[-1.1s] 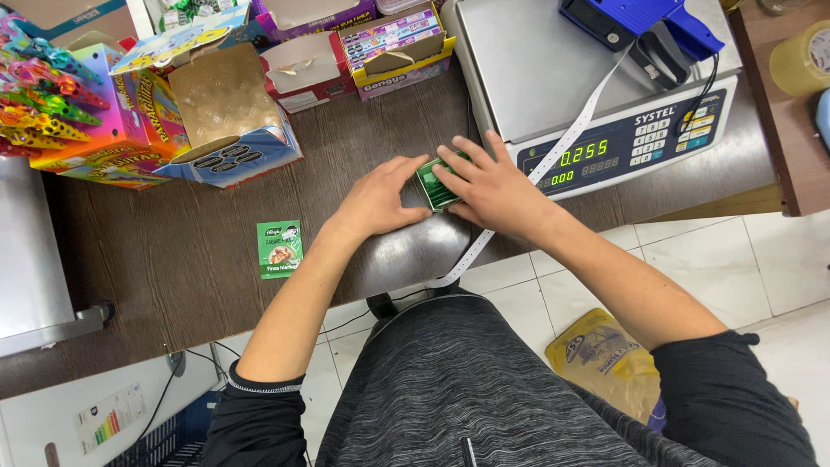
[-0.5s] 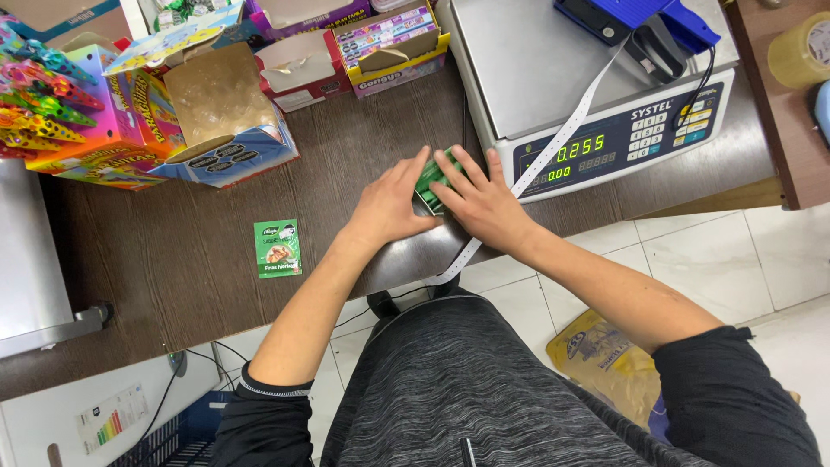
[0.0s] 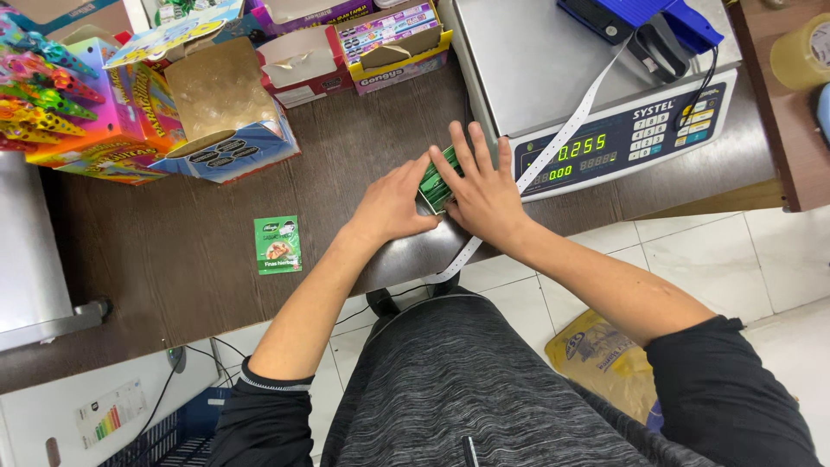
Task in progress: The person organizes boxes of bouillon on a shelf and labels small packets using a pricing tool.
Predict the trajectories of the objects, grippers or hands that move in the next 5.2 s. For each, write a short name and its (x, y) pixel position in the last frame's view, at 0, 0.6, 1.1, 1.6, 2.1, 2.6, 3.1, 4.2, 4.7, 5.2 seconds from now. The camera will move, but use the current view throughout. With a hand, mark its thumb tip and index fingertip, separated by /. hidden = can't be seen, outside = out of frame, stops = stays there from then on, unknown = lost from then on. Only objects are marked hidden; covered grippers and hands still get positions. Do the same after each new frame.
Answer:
green seasoning packets: (278, 244) (275, 248) (333, 268) (472, 203) (465, 186) hidden hidden hidden hidden hidden
blue pricing gun: (639, 23) (639, 23) (639, 23) (639, 23) (639, 23) (639, 23) (639, 23) (639, 23) outside (664, 44)
white label backing strip: (533, 170) (533, 170) (533, 170) (533, 170) (533, 170) (533, 170) (533, 170) (533, 170) (570, 140) (587, 213)
left hand: (439, 224)/(433, 153) (304, 262)/(257, 247) (355, 265)/(342, 262) (454, 221)/(416, 146) (434, 194)/(425, 155) (427, 184)/(428, 154) (429, 179)/(429, 146) (441, 178)/(431, 151) (576, 146)/(566, 126) (639, 90)/(601, 39)
right hand: (451, 202)/(431, 151) (370, 251)/(342, 215) (344, 273)/(341, 259) (501, 199)/(490, 192) (488, 178)/(484, 174) (448, 179)/(436, 178) (442, 179)/(422, 157) (679, 30)/outside (684, 22)/outside (673, 114)/(677, 62)

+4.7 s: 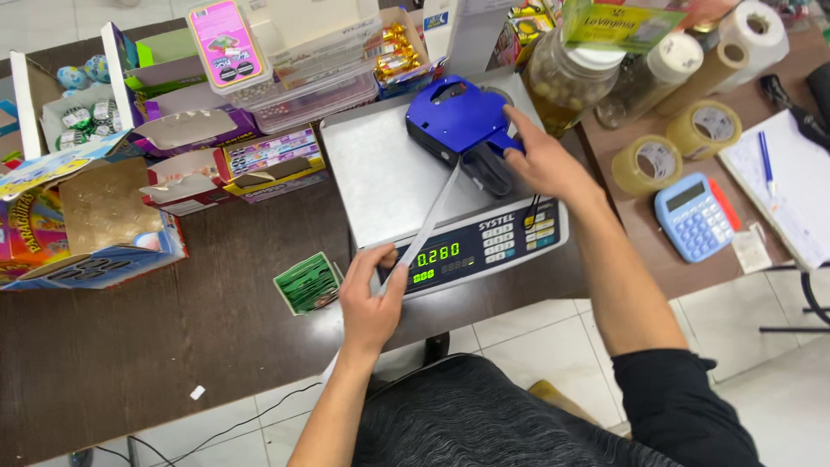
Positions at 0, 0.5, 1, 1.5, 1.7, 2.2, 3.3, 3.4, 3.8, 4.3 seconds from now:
blue pricing gun: (464, 127) (459, 185) (481, 243) (490, 261) (490, 284) (512, 313) (530, 294) (528, 295) (535, 285) (586, 220)
white label backing strip: (411, 253) (447, 315) (370, 379) (360, 398) (449, 361) (442, 382) (457, 354) (455, 355) (457, 354) (452, 365)
left hand: (402, 264)/(392, 247) (449, 218)/(428, 171) (497, 283)/(440, 216) (477, 350)/(449, 295) (472, 357)/(456, 336) (457, 376)/(452, 368) (475, 350)/(475, 370) (473, 347)/(472, 368) (468, 342)/(474, 364) (461, 380)/(445, 406)
right hand: (504, 154)/(504, 106) (505, 227)/(503, 185) (471, 319)/(467, 200) (475, 329)/(444, 273) (466, 345)/(443, 287) (467, 359)/(470, 296) (486, 309)/(489, 271) (485, 306)/(485, 270) (486, 295)/(477, 270) (530, 243)/(574, 191)

